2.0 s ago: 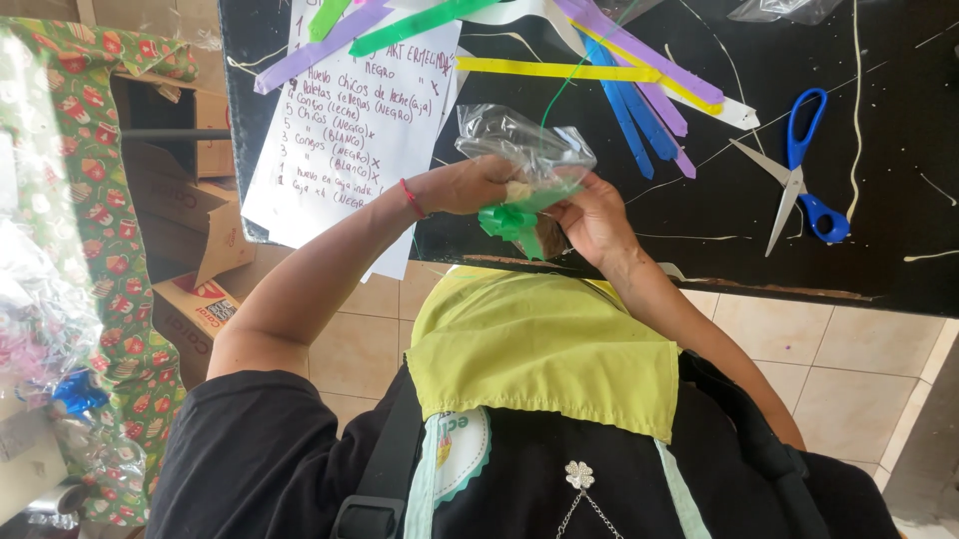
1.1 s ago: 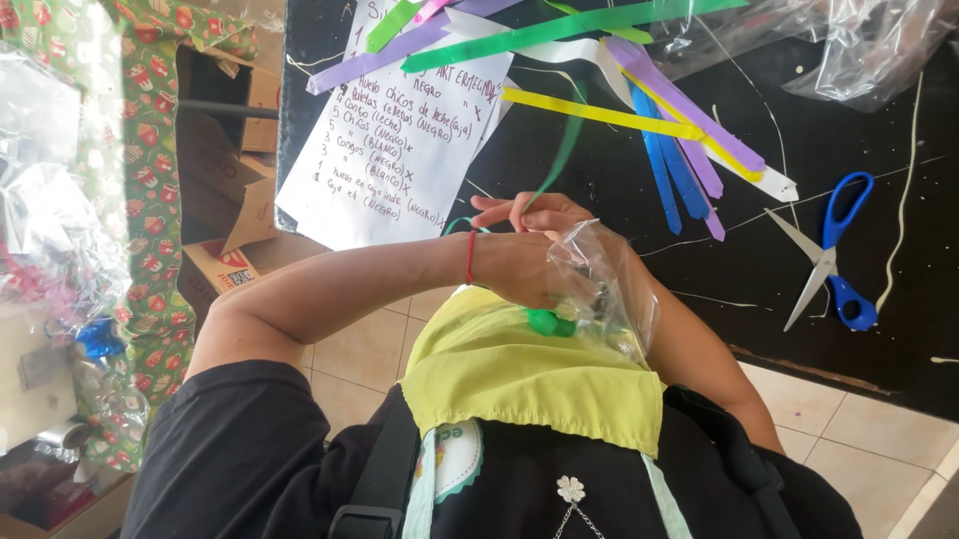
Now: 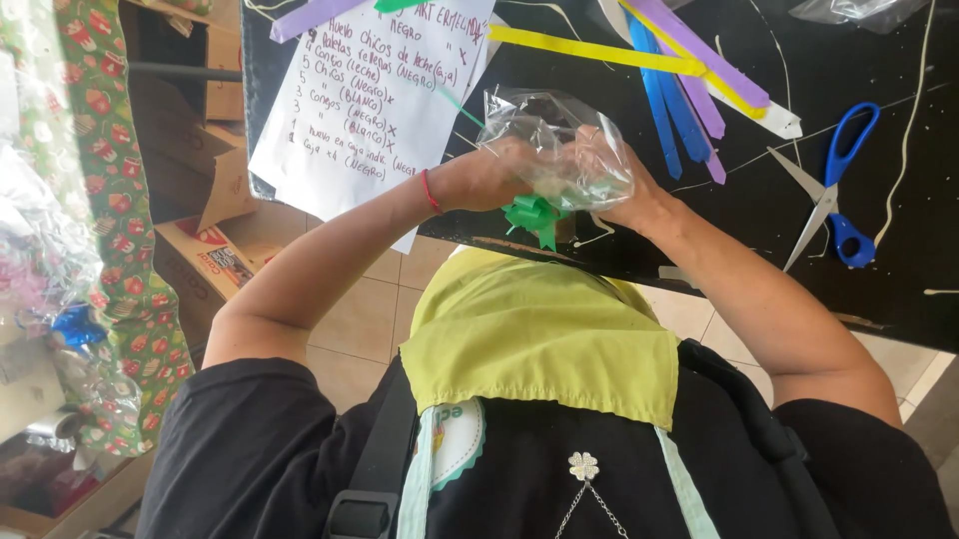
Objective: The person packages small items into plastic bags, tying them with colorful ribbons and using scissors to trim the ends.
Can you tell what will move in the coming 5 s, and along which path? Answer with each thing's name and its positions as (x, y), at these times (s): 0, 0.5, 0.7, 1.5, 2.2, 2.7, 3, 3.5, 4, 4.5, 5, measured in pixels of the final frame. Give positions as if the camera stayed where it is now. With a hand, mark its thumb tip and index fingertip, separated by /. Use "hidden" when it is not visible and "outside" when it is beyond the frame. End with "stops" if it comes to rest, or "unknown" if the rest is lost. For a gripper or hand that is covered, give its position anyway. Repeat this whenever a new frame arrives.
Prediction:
green ribbon bow: (532, 217) (531, 210) (522, 219) (519, 205) (518, 194) (545, 183) (552, 169) (555, 175) (551, 185) (550, 172) (541, 167)
left hand: (545, 195)/(554, 184) (538, 164)/(536, 171) (538, 184)/(532, 188) (526, 172)/(534, 172) (530, 150)/(528, 154) (527, 140)/(526, 151) (523, 141)/(521, 154) (417, 116)/(423, 143) (411, 139)/(410, 177) (386, 107)/(393, 134) (422, 171)/(435, 166)
right hand: (567, 173)/(563, 181) (571, 159)/(571, 163) (577, 160)/(571, 158) (597, 166)/(593, 170) (521, 240)/(520, 193) (568, 164)/(566, 179) (569, 155)/(562, 171) (574, 170)/(575, 191) (567, 174)/(592, 196) (583, 173)/(616, 192) (616, 176)/(613, 154)

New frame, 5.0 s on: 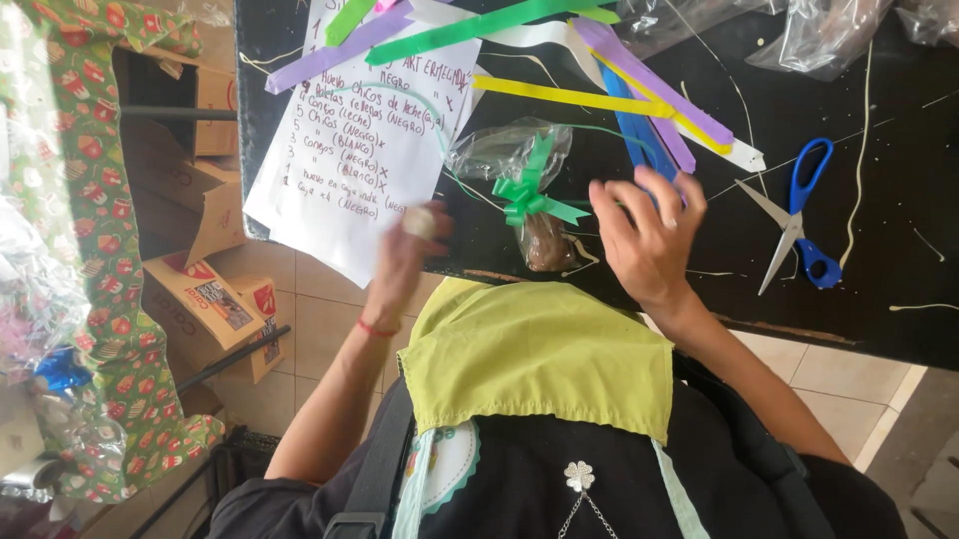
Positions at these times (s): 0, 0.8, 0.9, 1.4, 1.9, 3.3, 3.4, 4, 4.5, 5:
clear bag with chocolate figure (green bow): (527, 195) (549, 227) (535, 243) (550, 265) (549, 267) (559, 250) (556, 261) (571, 269) (569, 274) (563, 278)
green ribbon bow: (524, 198) (546, 264) (538, 281) (553, 284) (555, 286) (556, 279) (554, 284) (567, 282) stops
left hand: (410, 204)/(422, 197) (517, 230)/(527, 232) (533, 230)/(540, 227) (536, 254)/(548, 245) (546, 254)/(554, 226) (540, 242)/(547, 227) (545, 247)/(557, 227) (558, 264)/(567, 243) (561, 258)/(575, 244) (548, 263)/(561, 249)
right hand: (595, 204)/(591, 183) (560, 209)/(553, 215) (562, 212)/(550, 222) (542, 223)/(538, 218) (557, 234)/(551, 239) (578, 240)/(568, 240) (573, 238)/(561, 240) (571, 239)/(559, 230) (572, 242)/(576, 221) (571, 237)/(586, 223)

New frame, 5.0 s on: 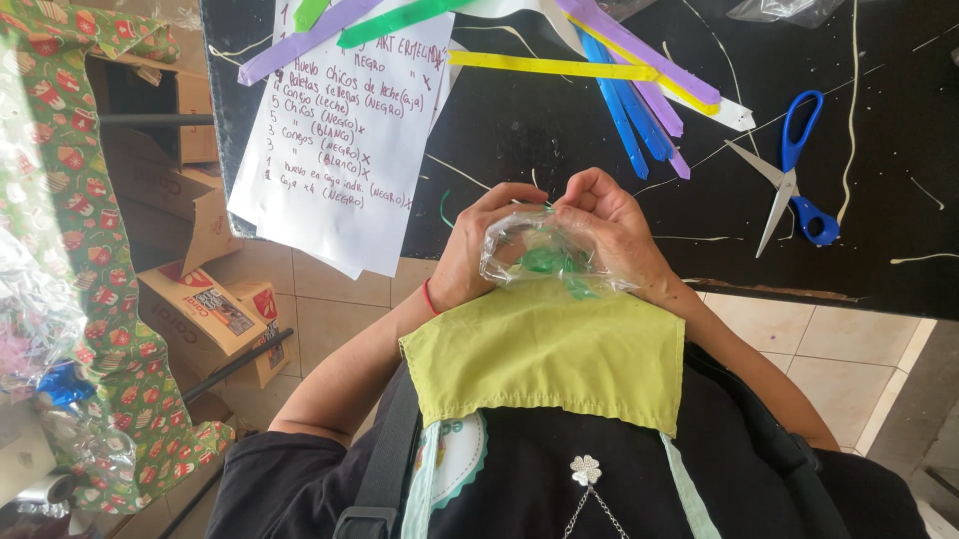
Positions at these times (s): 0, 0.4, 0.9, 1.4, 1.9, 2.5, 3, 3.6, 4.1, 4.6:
clear bag with chocolate figure (green bow): (551, 252) (547, 245) (549, 250) (585, 222) (596, 213) (587, 176) (552, 161) (512, 117) (499, 164) (458, 222)
green ribbon bow: (551, 260) (546, 250) (540, 254) (576, 249) (607, 246) (604, 187) (562, 169) (510, 131) (496, 188) (424, 258)
blue-handled scissors: (788, 181) (788, 181) (788, 181) (788, 181) (788, 181) (788, 181) (788, 181) (951, 240) (574, 208) (559, 223)
left hand: (534, 236)/(546, 220) (479, 222)/(489, 242) (361, 201)/(374, 242) (347, 197)/(389, 180) (597, 278)/(646, 204) (611, 218)/(623, 209) (571, 170)/(587, 180) (526, 127)/(545, 131) (525, 195)/(532, 189) (430, 267)/(432, 268)
right hand: (556, 208)/(570, 193) (558, 221)/(557, 212) (608, 236)/(623, 264) (700, 208)/(709, 244) (751, 142)/(758, 214) (633, 133)/(640, 127) (834, 123)/(874, 68) (924, 238)/(937, 214) (555, 163)/(554, 178) unknown

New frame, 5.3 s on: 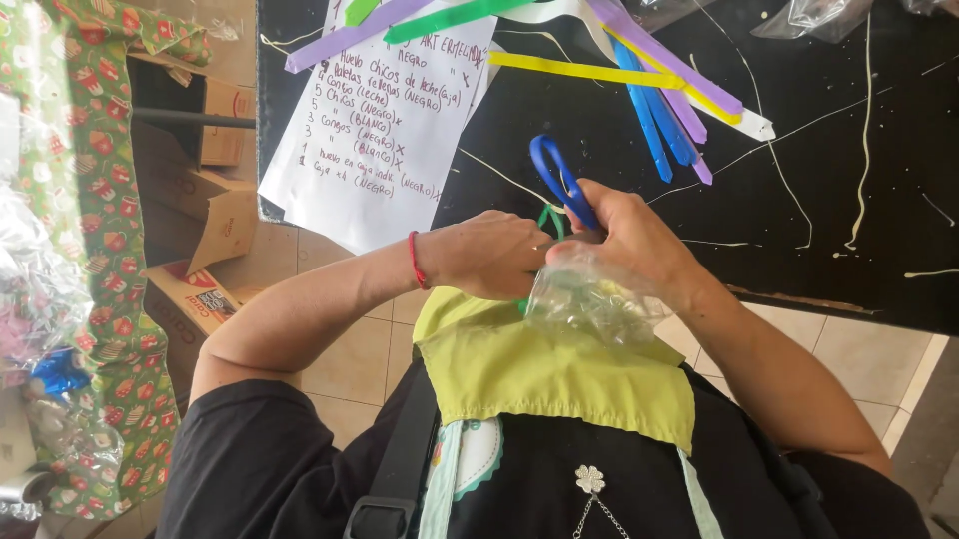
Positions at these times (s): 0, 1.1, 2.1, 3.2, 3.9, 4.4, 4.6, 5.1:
clear bag with chocolate figure (green bow): (577, 292) (621, 232) (561, 180) (614, 272) (635, 185) outside outside outside
green ribbon bow: (539, 284) (569, 258) (536, 216) (624, 250) (614, 195) outside outside outside
blue-handled scissors: (577, 217) (638, 154) (792, 192) (679, 220) (750, 207) (732, 200) stops
left hand: (539, 282)/(523, 276) (564, 254)/(555, 258) (525, 217)/(566, 184) (631, 247)/(628, 241) (615, 199)/(640, 195) outside outside outside
right hand: (555, 264)/(579, 231) (632, 157)/(609, 176) (739, 183)/(806, 169) (658, 274)/(696, 252) (708, 201)/(759, 179) (864, 156)/outside outside outside

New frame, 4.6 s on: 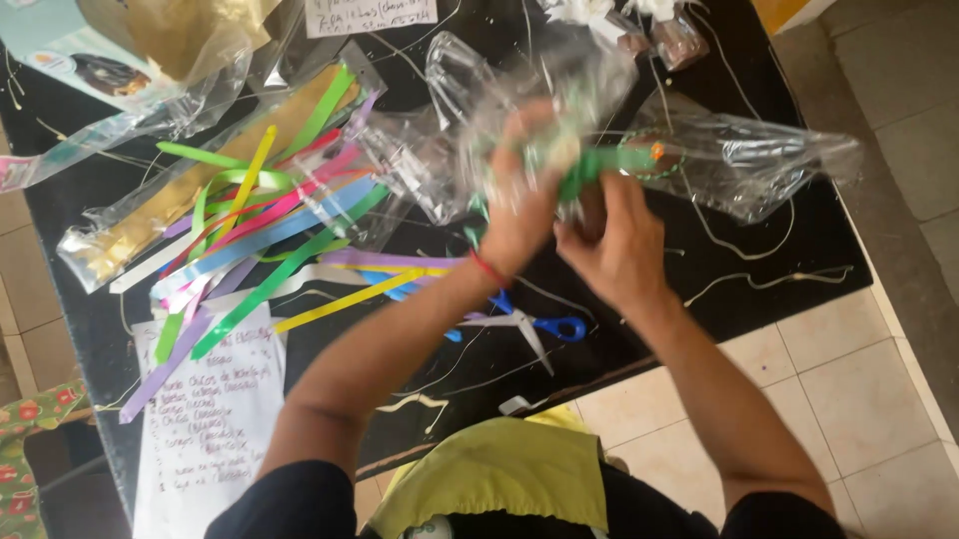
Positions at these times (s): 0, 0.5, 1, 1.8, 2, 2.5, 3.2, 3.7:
clear bag with chocolate figure (green bow): (554, 150) outside hidden hidden hidden hidden hidden hidden
green ribbon bow: (581, 165) outside hidden hidden hidden hidden hidden hidden
open clear bag with chocolate: (479, 82) (479, 82) (479, 82) (442, 148) (392, 248) (369, 337) (415, 397) (422, 399)
left hand: (577, 147)/(554, 107) outside (10, 261)/(51, 274) (304, 329)/(373, 310) (350, 298)/(392, 284) (299, 338)/(338, 329) (346, 368)/(365, 353) (337, 386)/(363, 377)
right hand: (556, 228)/(593, 168) (558, 55)/(566, 5) (566, 28)/(591, 59) (414, 192)/(419, 195) (376, 326)/(375, 314) (334, 399)/(352, 428) (357, 434)/(350, 430) (352, 420)/(342, 361)

